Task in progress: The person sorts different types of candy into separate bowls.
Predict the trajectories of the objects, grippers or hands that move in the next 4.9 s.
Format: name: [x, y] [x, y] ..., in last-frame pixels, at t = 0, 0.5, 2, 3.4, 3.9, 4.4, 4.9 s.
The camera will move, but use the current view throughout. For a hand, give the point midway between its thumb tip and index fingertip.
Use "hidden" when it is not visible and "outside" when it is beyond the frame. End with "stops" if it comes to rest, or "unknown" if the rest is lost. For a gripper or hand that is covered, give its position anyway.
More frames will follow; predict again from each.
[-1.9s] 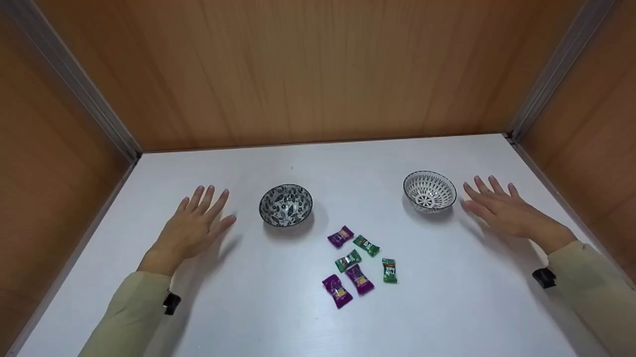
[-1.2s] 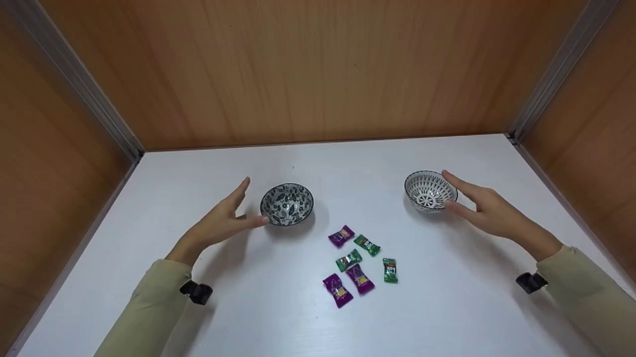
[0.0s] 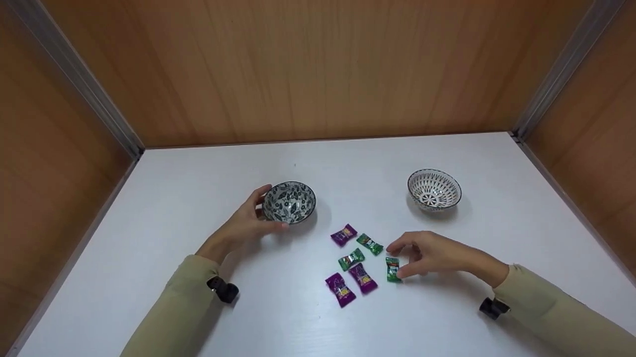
green wrapped candy: [394, 269] [394, 271] [386, 253] [323, 207] [309, 205] [304, 207] [298, 207]
right hand: [389, 264] [388, 271] [382, 249] [320, 199] [306, 196] [301, 197] [300, 197]

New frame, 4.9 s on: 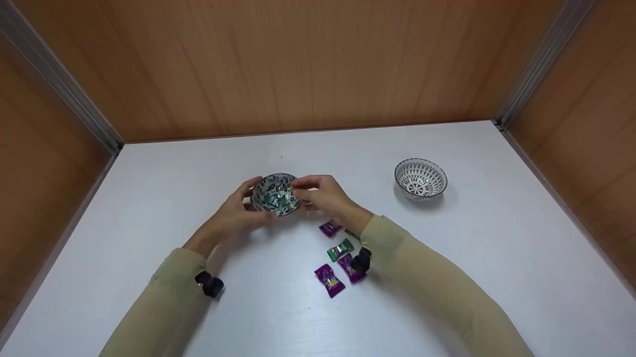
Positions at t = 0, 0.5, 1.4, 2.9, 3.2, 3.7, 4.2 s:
green wrapped candy: [351, 233] [351, 233] [351, 233] [354, 226] [354, 225] [352, 223] [345, 216]
right hand: [287, 189] [296, 188] [340, 218] [349, 230] [349, 229] [349, 228] [342, 220]

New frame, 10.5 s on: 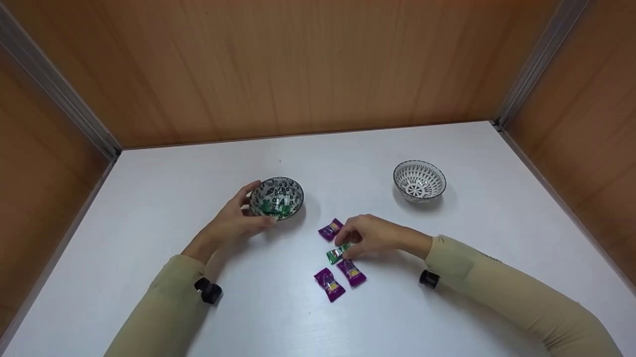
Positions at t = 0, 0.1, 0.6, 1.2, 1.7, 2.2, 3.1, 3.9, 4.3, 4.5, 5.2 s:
green wrapped candy: [339, 253] [339, 252] [338, 249] [336, 246] [327, 231] [313, 203] [297, 191] [292, 187] [289, 190] [289, 196] [291, 205]
right hand: [337, 253] [336, 253] [337, 252] [337, 249] [328, 233] [314, 206] [298, 192] [293, 190] stops

